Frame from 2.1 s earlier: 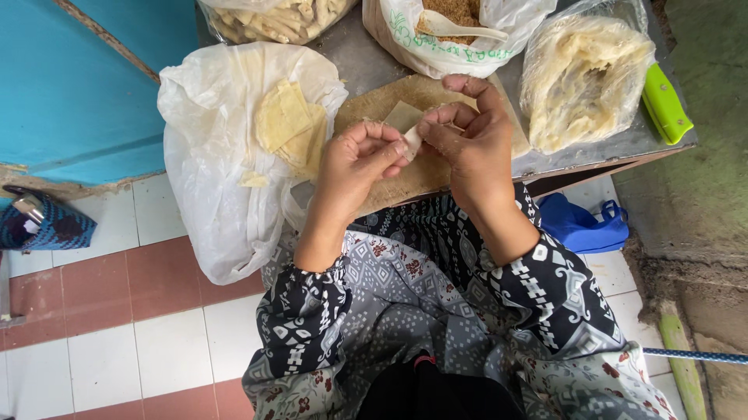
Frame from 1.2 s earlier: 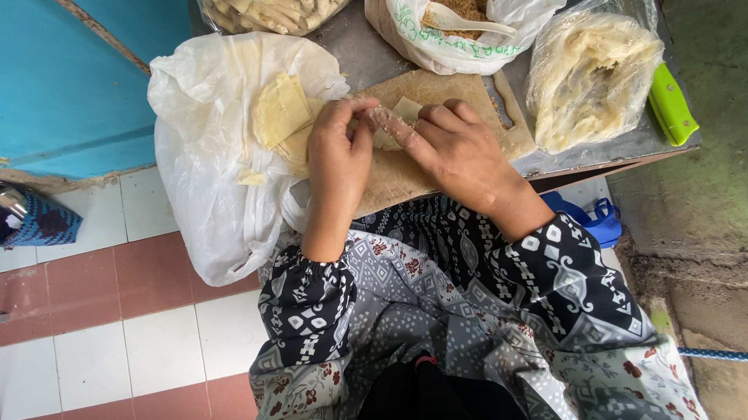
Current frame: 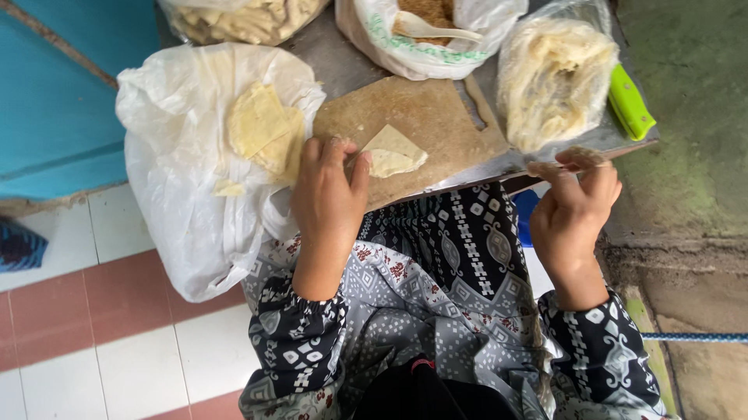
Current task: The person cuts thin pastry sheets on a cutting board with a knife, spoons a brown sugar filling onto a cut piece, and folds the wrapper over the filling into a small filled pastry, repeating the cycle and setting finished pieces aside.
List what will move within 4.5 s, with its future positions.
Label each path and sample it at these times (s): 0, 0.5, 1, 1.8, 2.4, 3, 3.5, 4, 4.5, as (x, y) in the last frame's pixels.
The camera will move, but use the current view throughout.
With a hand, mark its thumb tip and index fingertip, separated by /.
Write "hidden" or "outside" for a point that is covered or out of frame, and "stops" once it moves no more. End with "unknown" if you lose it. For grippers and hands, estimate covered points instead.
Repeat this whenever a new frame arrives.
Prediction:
small pale pastry wrapper: (393, 153) (376, 155) (391, 149) stops
white plastic spoon: (430, 29) (430, 29) (430, 29) (447, 3) (449, 4) (458, 13) (420, 128) (412, 145) (411, 147)
left hand: (366, 153)/(353, 151) (353, 145)/(345, 145) (374, 155)/(356, 147) (378, 154)/(363, 148) (369, 152)/(362, 145) stops
right hand: (554, 187)/(532, 162) (414, 153)/(383, 125) (482, 52)/(469, 21) outside outside (507, 4)/(506, 1) (470, 114)/(501, 63) (458, 146)/(495, 95) (455, 153)/(490, 105)

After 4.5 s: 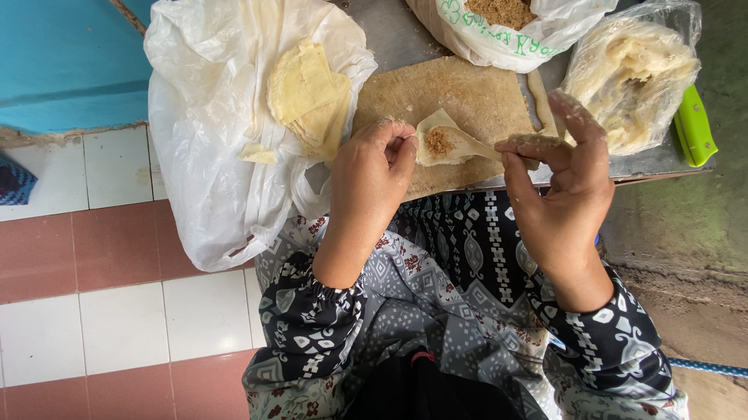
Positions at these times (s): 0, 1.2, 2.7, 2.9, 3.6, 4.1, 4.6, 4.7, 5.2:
white plastic spoon: (467, 145) (465, 146) (467, 145) (467, 144) (515, 0) stops
left hand: (413, 140)/(409, 136) (412, 140)/(410, 136) (411, 139)/(409, 135) (415, 140)/(411, 137) (420, 150)/(422, 135) (394, 147)/(401, 126) (411, 149)/(404, 144) (415, 149)/(410, 142) (426, 152)/(432, 128)
right hand: (512, 158)/(568, 112) (508, 162)/(558, 123) (504, 167)/(544, 129) (515, 155)/(562, 120) outside (470, 155)/(503, 87) (454, 151)/(492, 82) (447, 151)/(486, 81) (450, 160)/(488, 100)

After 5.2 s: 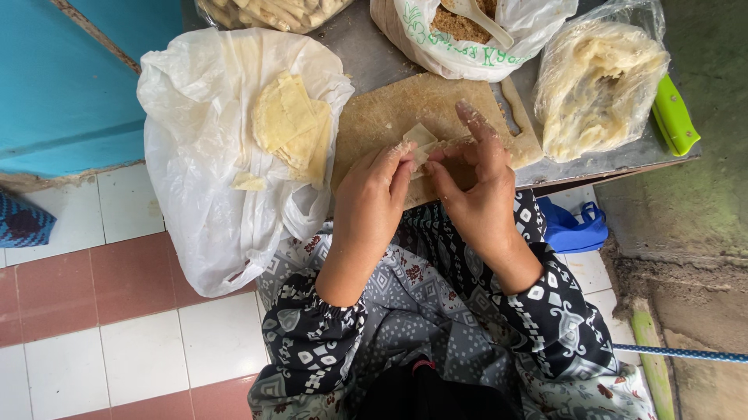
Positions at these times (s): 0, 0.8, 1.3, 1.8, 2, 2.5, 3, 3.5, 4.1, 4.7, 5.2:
left hand: (409, 163)/(411, 140) (406, 186)/(408, 169) (403, 182)/(408, 164) (409, 183)/(414, 163) (406, 174)/(412, 160) (409, 148)/(403, 142) (403, 168)/(405, 154) (411, 148)/(406, 140) (406, 159)/(398, 155) (393, 164)/(400, 137) (400, 186)/(412, 136)
right hand: (435, 168)/(464, 108) (427, 178)/(416, 134) (434, 177)/(443, 113) (433, 168)/(466, 103) (431, 167)/(464, 101) (426, 156)/(449, 82) (421, 167)/(420, 117) (429, 151)/(439, 78) (423, 166)/(430, 98) (416, 167)/(432, 104) (420, 171)/(439, 107)

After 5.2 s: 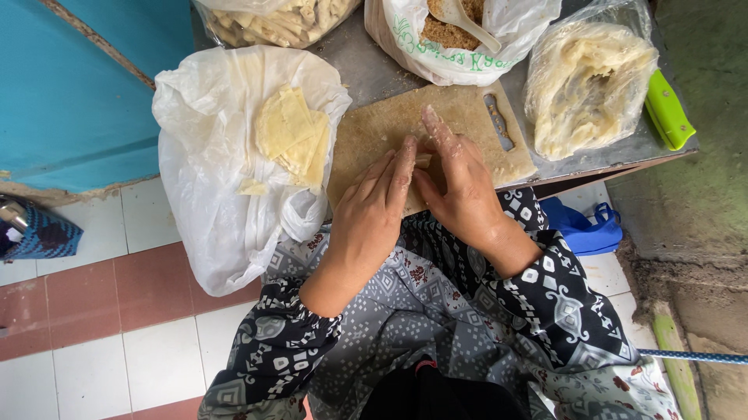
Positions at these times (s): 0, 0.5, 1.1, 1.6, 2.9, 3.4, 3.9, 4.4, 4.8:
small pale pastry wrapper: (421, 160) (419, 152) (416, 142) (408, 132) hidden hidden hidden hidden hidden
small pale pastry wrapper: hidden hidden hidden hidden hidden hidden (271, 85) (271, 84) (324, 64)
left hand: (398, 188)/(407, 139) (413, 199)/(403, 144) (403, 161)/(396, 85) (211, 119)/(132, 75) (167, 110)/(115, 86) (232, 102)/(247, 121) (262, 103)/(265, 74) (284, 105)/(264, 69) (220, 107)/(213, 82)
right hand: (417, 173)/(430, 110) (417, 179)/(420, 134) (431, 159)/(449, 82) (432, 133)/(452, 45) outside (289, 102)/(254, 6) (280, 101)/outside (284, 90)/outside (340, 50)/outside

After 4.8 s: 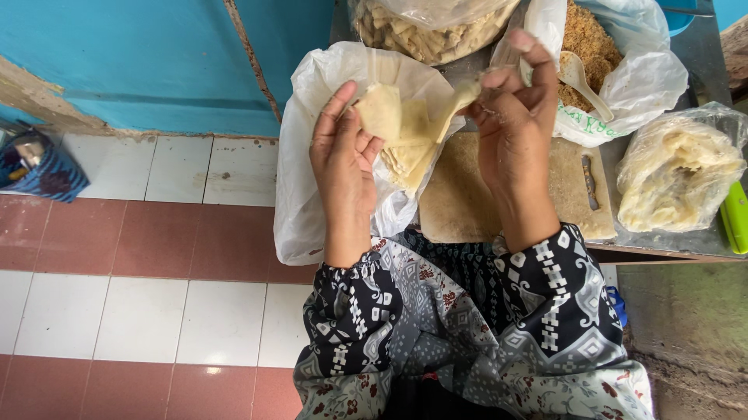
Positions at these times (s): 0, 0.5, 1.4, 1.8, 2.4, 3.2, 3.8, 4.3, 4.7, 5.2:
white plastic spoon: (583, 85) (583, 85) (583, 85) (583, 85) (583, 85) (567, 93) (570, 81) (594, 84) (589, 87) (585, 91)
small pale pastry wrapper: (458, 103) (438, 175) (503, 226) (487, 225) (492, 225) (513, 204) (501, 209) stops
thin yellow pastry sheet: (379, 112) (417, 117) stops
left hand: (351, 110)/(350, 87) (434, 142)/(416, 80) (508, 212)/(500, 190) (473, 208)/(468, 184) (473, 214)/(459, 212) (494, 192)/(492, 176) (476, 205)/(470, 194) (473, 207)/(467, 208) stops
right hand: (480, 97)/(513, 36) (444, 157)/(481, 67) (544, 249)/(578, 203) (517, 238)/(495, 190) (525, 237)/(499, 193) (583, 122)/(594, 118) (605, 78)/(598, 75) (642, 86)/(629, 81) (633, 87)/(617, 83) (638, 90)/(622, 84)

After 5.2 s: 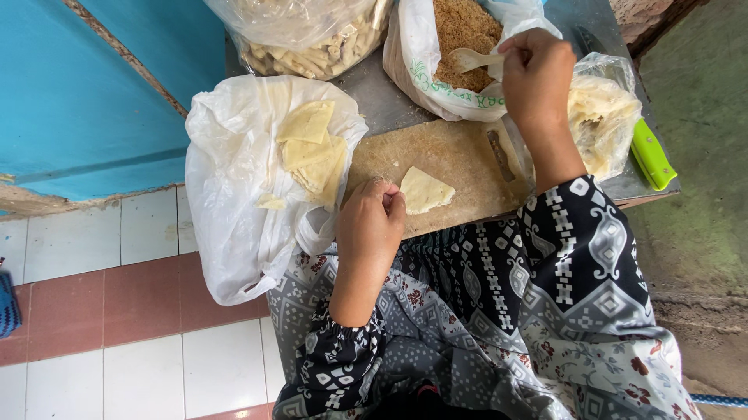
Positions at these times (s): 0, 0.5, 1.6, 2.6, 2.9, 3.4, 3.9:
white plastic spoon: (477, 60) (482, 114) (466, 151) (467, 74) stops
left hand: (399, 194)/(393, 195) (402, 193)/(397, 196) (404, 191)/(406, 189) (414, 199)/(407, 185) (415, 198)/(415, 184) (419, 221)/(417, 202) (419, 189)/(411, 187)
right hand: (522, 48)/(507, 45) (540, 114)/(531, 112) (497, 183)/(499, 181) (446, 180)/(448, 163) (433, 194)/(434, 181) (438, 208)/(435, 195) (432, 209)/(436, 197)

